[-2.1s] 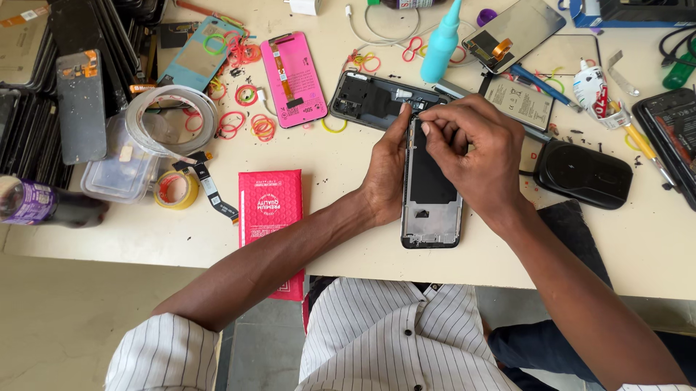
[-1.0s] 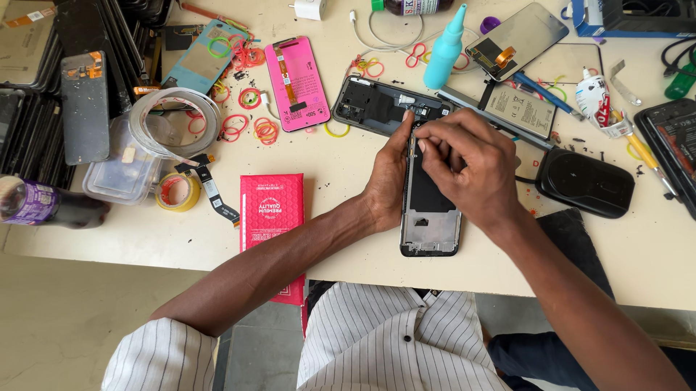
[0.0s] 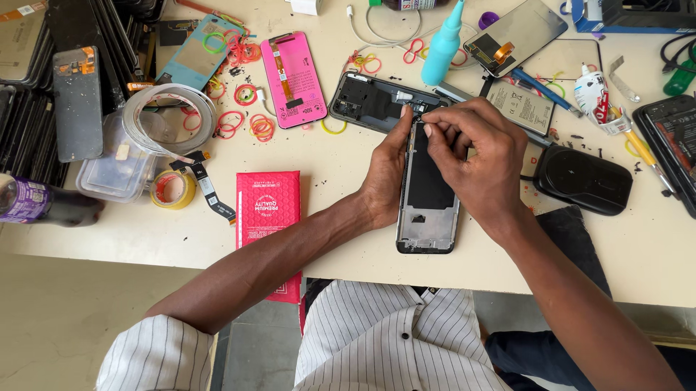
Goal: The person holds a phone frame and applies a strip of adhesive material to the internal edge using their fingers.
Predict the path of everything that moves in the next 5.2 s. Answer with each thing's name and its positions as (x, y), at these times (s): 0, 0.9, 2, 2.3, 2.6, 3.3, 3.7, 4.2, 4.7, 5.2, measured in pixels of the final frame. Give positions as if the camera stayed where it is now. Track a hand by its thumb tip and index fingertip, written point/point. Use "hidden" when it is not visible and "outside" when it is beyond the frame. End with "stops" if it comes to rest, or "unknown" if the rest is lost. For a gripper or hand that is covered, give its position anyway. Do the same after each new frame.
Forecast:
right hand: (431, 126)/(429, 115) (433, 128)/(431, 117) (430, 127)/(429, 116) (433, 125)/(432, 112) (432, 127)/(431, 114) (432, 131)/(428, 119) (433, 125)/(430, 112) (431, 125)/(430, 114) (411, 170)/(410, 159) (437, 119)/(435, 110)

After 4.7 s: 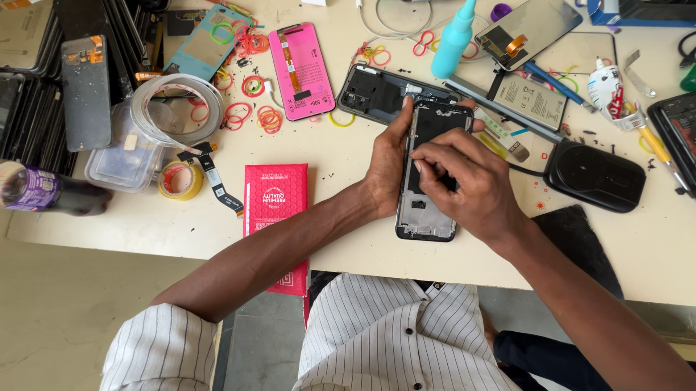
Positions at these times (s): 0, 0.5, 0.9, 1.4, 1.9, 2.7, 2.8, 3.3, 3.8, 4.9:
black and silver phone frame: (434, 172) (440, 173) (443, 174) (441, 174) (438, 168) (438, 169) (441, 163) (441, 163) (440, 164) (446, 159)
left hand: (407, 97)/(463, 108) (417, 104)/(460, 122) (420, 103)/(464, 120) (417, 105)/(462, 124) (408, 99)/(453, 117) (404, 99)/(464, 101) (410, 94)/(474, 99) (408, 97)/(464, 124) (408, 98)/(459, 118) (413, 106)/(454, 119)
right hand: (420, 164)/(419, 152) (447, 112)/(445, 102) (449, 111)/(448, 99) (446, 112)/(445, 100) (424, 157)/(421, 146) (424, 170)/(419, 160) (429, 161)/(426, 151) (430, 151)/(430, 142) (425, 153)/(424, 141) (439, 140)/(436, 130)

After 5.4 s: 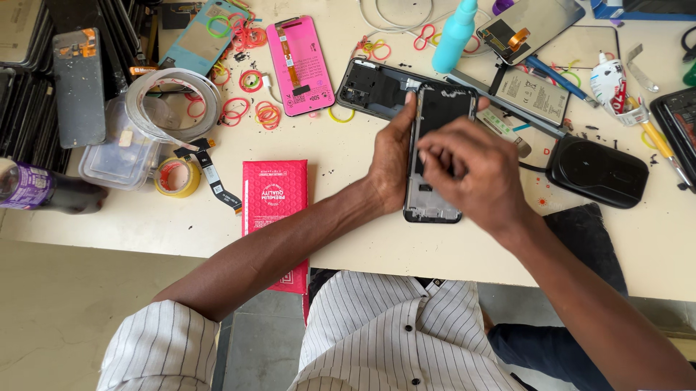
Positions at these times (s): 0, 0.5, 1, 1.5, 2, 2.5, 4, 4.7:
left hand: (410, 95)/(465, 113) (409, 94)/(451, 109) (410, 97)/(448, 111) (409, 90)/(470, 103) (409, 92)/(469, 114) (402, 88)/(469, 101) (409, 106)/(445, 124) (411, 108)/(451, 123)
right hand: (426, 155)/(424, 144) (430, 149)/(430, 137) (430, 149)/(429, 137) (428, 174)/(423, 162) (425, 161)/(423, 148) (419, 178)/(416, 169) (429, 155)/(428, 143) (432, 148)/(431, 137)

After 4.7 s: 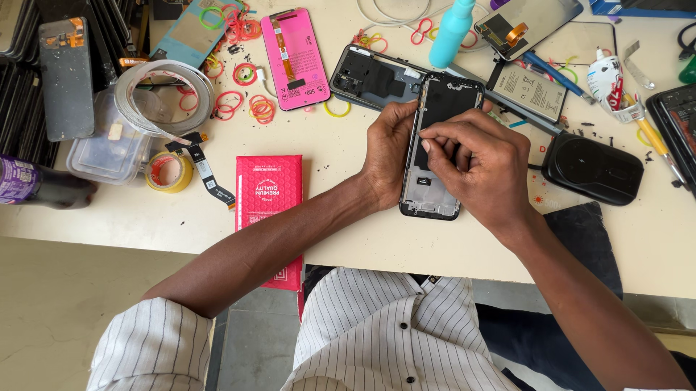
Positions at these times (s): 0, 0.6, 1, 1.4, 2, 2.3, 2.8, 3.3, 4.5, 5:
black and silver phone frame: (442, 147) (434, 143) (444, 149) (448, 159) (455, 164) (451, 164) (435, 147) (433, 145) (425, 122) (408, 108)
left hand: (408, 102)/(448, 118) (405, 98)/(462, 102) (416, 102)/(453, 118) (429, 108)/(470, 125) (437, 115)/(481, 124) (432, 114)/(478, 129) (405, 99)/(448, 105) (403, 101)/(444, 106) (391, 78)/(459, 83) (370, 64)/(436, 64)
right hand: (429, 143)/(428, 131) (418, 176)/(414, 164) (429, 153)/(427, 140) (447, 127)/(447, 117) (481, 97)/(480, 91) (463, 99)/(466, 92) (425, 89)/(425, 75) (423, 94)/(422, 80) (407, 154)/(406, 143) (395, 178)/(389, 167)

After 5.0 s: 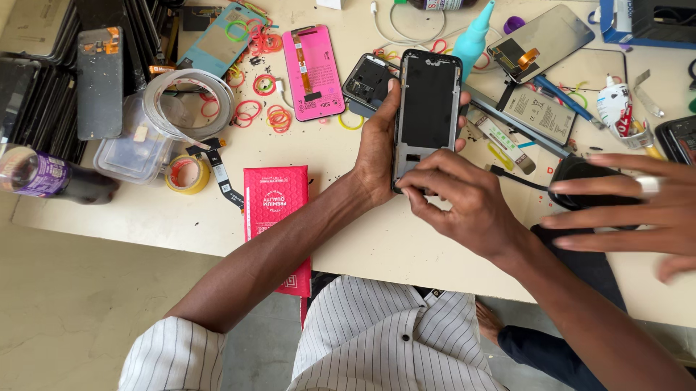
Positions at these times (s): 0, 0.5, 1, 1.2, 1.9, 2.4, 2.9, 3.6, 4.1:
black and silver phone frame: (426, 123) (429, 121) (429, 126) (432, 127) (449, 149) (458, 167) (484, 145) (474, 148) (467, 151)
left hand: (390, 77)/(456, 81) (391, 76)/(458, 80) (393, 79)/(457, 82) (400, 80)/(464, 89) (430, 97)/(479, 127) (456, 104)/(486, 143) (443, 106)/(485, 100) (433, 118)/(479, 115) (426, 121)/(464, 124)
right hand: (409, 192)/(405, 181) (406, 197)/(400, 183) (409, 198)/(400, 186) (414, 196)/(403, 186) (427, 189)/(408, 194) (493, 114)/(490, 115) (541, 103)/(546, 98) (436, 152)/(436, 144) (423, 153)/(425, 144)

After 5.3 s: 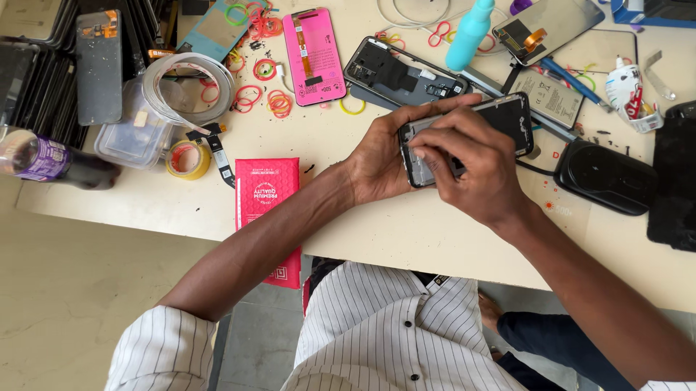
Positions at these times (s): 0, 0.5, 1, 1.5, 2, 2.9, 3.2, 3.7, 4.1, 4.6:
left hand: (426, 110)/(473, 101) (423, 109)/(458, 122) (429, 114)/(474, 103) (429, 110)/(451, 129) (433, 117)/(472, 123) (430, 116)/(465, 122) (428, 115)/(474, 111) (433, 117)/(454, 130) (434, 115)/(471, 121) (430, 115)/(475, 107)

